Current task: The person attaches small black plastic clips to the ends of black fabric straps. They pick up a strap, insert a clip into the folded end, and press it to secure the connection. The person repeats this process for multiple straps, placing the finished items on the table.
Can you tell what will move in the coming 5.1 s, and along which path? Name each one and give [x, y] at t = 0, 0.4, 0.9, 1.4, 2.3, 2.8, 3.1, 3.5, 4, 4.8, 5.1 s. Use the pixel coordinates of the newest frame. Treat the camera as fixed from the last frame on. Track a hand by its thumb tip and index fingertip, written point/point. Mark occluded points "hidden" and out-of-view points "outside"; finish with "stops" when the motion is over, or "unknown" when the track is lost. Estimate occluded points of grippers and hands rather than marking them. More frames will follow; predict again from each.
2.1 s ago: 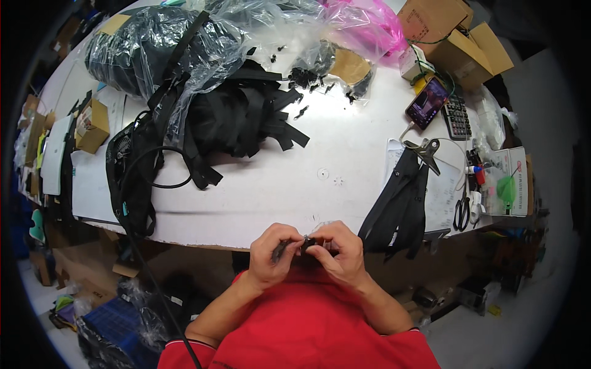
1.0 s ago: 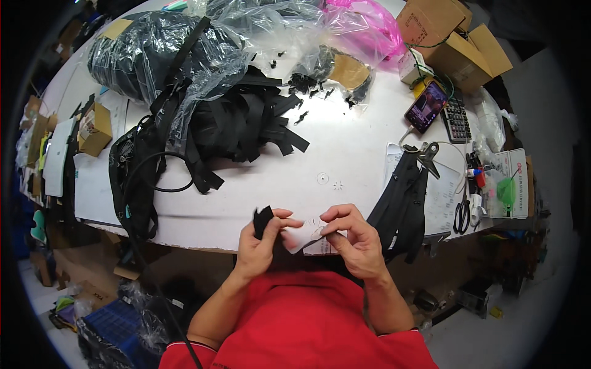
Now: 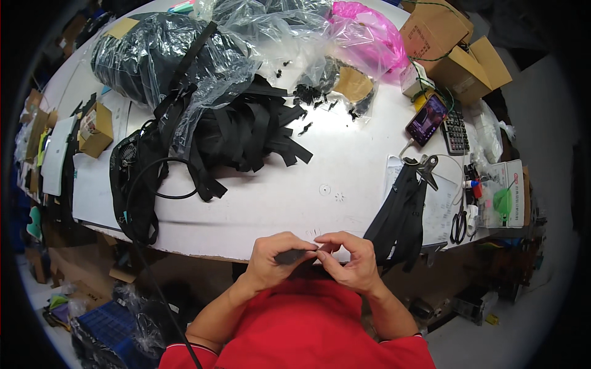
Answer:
black fabric strap: [308, 258] [299, 259] [294, 254] [304, 256] [308, 263] [308, 264] [308, 261] stops
bunch of black fabric straps: [288, 256] [281, 253] [271, 252] [279, 258] [288, 265] [286, 259] stops
small black clip: [305, 128] [305, 128] [311, 155] [312, 249] [318, 258] [316, 258] [312, 254] stops
left hand: [307, 254]/[312, 247] [299, 246]/[297, 245] [293, 248]/[296, 244] [303, 254]/[302, 246] [308, 260]/[309, 252] [307, 260]/[307, 250] [305, 255]/[312, 248] [302, 253]/[309, 246] stops
right hand: [322, 253]/[319, 237] [320, 149]/[316, 143] [313, 162]/[316, 159] [314, 254]/[320, 244] [313, 267]/[324, 252] [311, 266]/[320, 252] [315, 259]/[314, 254] [312, 259]/[310, 256] [315, 261]/[313, 260] [309, 260]/[312, 259] [309, 259]/[312, 259]

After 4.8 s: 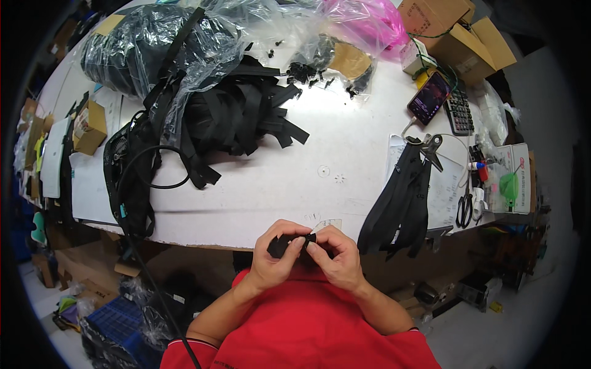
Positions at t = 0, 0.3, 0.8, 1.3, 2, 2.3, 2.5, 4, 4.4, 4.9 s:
black fabric strap: [307, 247] [307, 248] [308, 251] [324, 260] [391, 184] stops
black fabric strap: hidden hidden hidden hidden [340, 236] [314, 238] [317, 238] [294, 240] [300, 240] [318, 247]
bunch of black fabric straps: [279, 245] [280, 248] [279, 253] [279, 240] [290, 221] [295, 230] [272, 223] [268, 240] [270, 233] [288, 248]
small black clip: hidden hidden hidden hidden hidden hidden hidden [303, 89] [352, 182] [327, 236]
left hand: [301, 240]/[307, 232] [300, 240]/[305, 234] [300, 242]/[302, 237] [303, 246]/[304, 247] [305, 227]/[314, 217] [315, 240]/[327, 227] [292, 220]/[298, 209] [291, 231]/[289, 231] [296, 234]/[298, 230] [314, 243]/[314, 231]
right hand: [309, 246]/[312, 245] [309, 246]/[312, 245] [313, 242]/[316, 238] [312, 254]/[316, 248] [344, 237]/[350, 239] [347, 222]/[347, 207] [335, 229]/[332, 222] [305, 93]/[309, 92] [357, 180]/[349, 172] [329, 242]/[330, 226]

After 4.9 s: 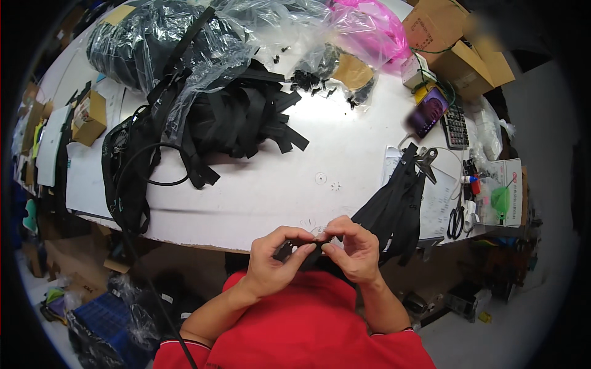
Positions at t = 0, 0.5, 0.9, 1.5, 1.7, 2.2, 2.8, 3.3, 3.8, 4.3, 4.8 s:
bunch of black fabric straps: [284, 251] [290, 254] [294, 247] [282, 247] [275, 240] [276, 241] [278, 249] [274, 248] [276, 255] [278, 245] [289, 236]
small black clip: [322, 241] [321, 243] [318, 242] [314, 242] [312, 242] [309, 242] [307, 238] [306, 240] [302, 236] hidden hidden
left hand: [310, 247]/[310, 236] [311, 248]/[307, 239] [312, 245]/[305, 233] [299, 240]/[304, 230] [300, 236]/[306, 232] [299, 241]/[306, 234] [298, 241]/[304, 232] [295, 241]/[303, 235] [292, 242]/[297, 235] [297, 240]/[295, 237] [308, 244]/[308, 247]
right hand: [324, 247]/[326, 231] [326, 247]/[326, 231] [326, 241]/[324, 234] [319, 254]/[321, 248] [309, 245]/[309, 240] [309, 247]/[311, 246] [305, 244]/[307, 243] [304, 245]/[306, 245] [309, 242]/[309, 241] [305, 242]/[306, 234] [309, 254]/[312, 250]

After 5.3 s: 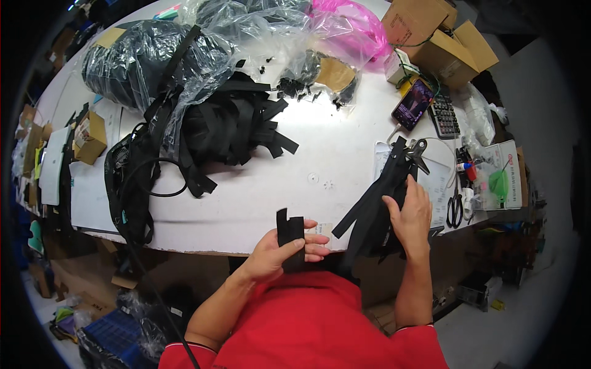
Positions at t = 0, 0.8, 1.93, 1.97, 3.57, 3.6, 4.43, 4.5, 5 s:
black fabric strap: [296, 240] [269, 258] [262, 231] [262, 231] [291, 245] [293, 246] [309, 248] stops
bunch of black fabric straps: [286, 233] [257, 223] [233, 227] [229, 225] [259, 224] [261, 224] [275, 224] stops
small black clip: hidden hidden hidden hidden [331, 184] [331, 189] [324, 228] [325, 225] [323, 231]
left hand: [305, 239]/[315, 224] [265, 226]/[280, 216] [260, 226]/[260, 222] [259, 224]/[258, 222] [288, 238]/[291, 233] [289, 239]/[292, 233] [305, 240]/[306, 236] stops
right hand: [395, 190]/[410, 174] [279, 277]/[276, 271] [277, 196]/[276, 190] [283, 174]/[283, 166] [339, 181]/[336, 180] [338, 188]/[336, 186] [332, 228]/[331, 214] [333, 226]/[331, 213] [330, 230]/[325, 213]

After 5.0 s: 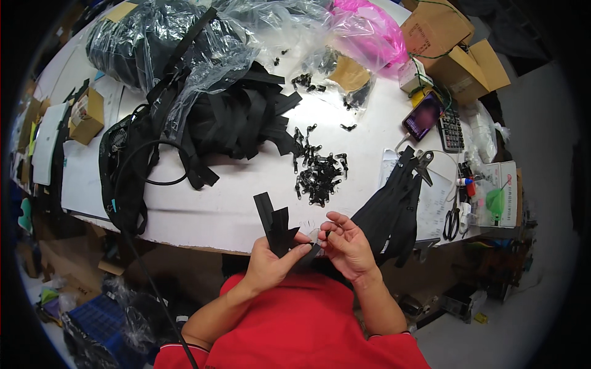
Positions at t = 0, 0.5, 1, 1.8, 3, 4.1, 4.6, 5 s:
black fabric strap: [310, 255] [309, 254] [308, 254] [307, 252] [304, 249] [302, 250] [307, 253] [387, 208]
bunch of black fabric straps: [276, 227] [275, 230] [273, 231] [272, 230] [266, 234] [264, 233] [270, 227] [285, 226]
small black clip: [326, 234] [318, 244] [314, 244] [311, 246] [307, 243] [305, 244] hidden hidden
left hand: [307, 247]/[307, 242] [308, 249]/[308, 239] [307, 246]/[310, 238] [303, 245]/[312, 240] [297, 243]/[304, 238] [295, 245]/[303, 239] [297, 244]/[296, 244] [299, 236]/[312, 227]
right hand: [333, 234]/[329, 216] [318, 253]/[323, 231] [318, 251]/[324, 235] [313, 252]/[313, 249] [304, 248]/[306, 245] [304, 250]/[306, 249] [301, 256]/[305, 248] [402, 199]/[409, 192]

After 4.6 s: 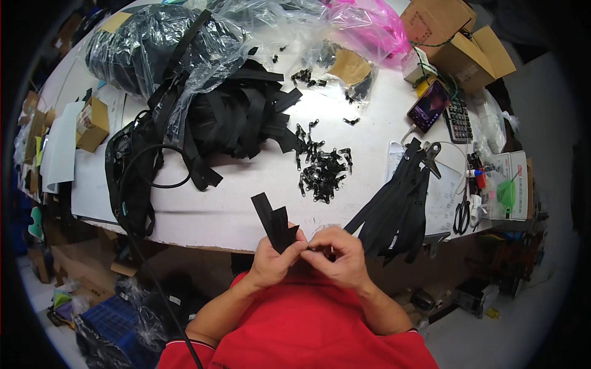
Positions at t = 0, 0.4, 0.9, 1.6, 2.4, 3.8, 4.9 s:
black fabric strap: [312, 251] [394, 203] hidden hidden hidden hidden hidden
bunch of black fabric straps: [275, 225] [290, 224] [253, 239] [282, 246] [300, 264] [267, 242] [264, 234]
black fabric strap: hidden [302, 240] [310, 244] [313, 262] [293, 287] [292, 281] [293, 272]
left hand: [302, 241]/[302, 242] [304, 234]/[317, 225] [280, 255]/[283, 249] [315, 267]/[311, 252] [297, 249]/[298, 245] [302, 252]/[300, 243] [298, 247]/[307, 242]
right hand: [306, 254]/[310, 246] [409, 194]/[416, 187] [406, 208]/[411, 195] [322, 254]/[323, 245] [310, 238]/[311, 232] [312, 256]/[316, 245] [307, 254]/[309, 250]

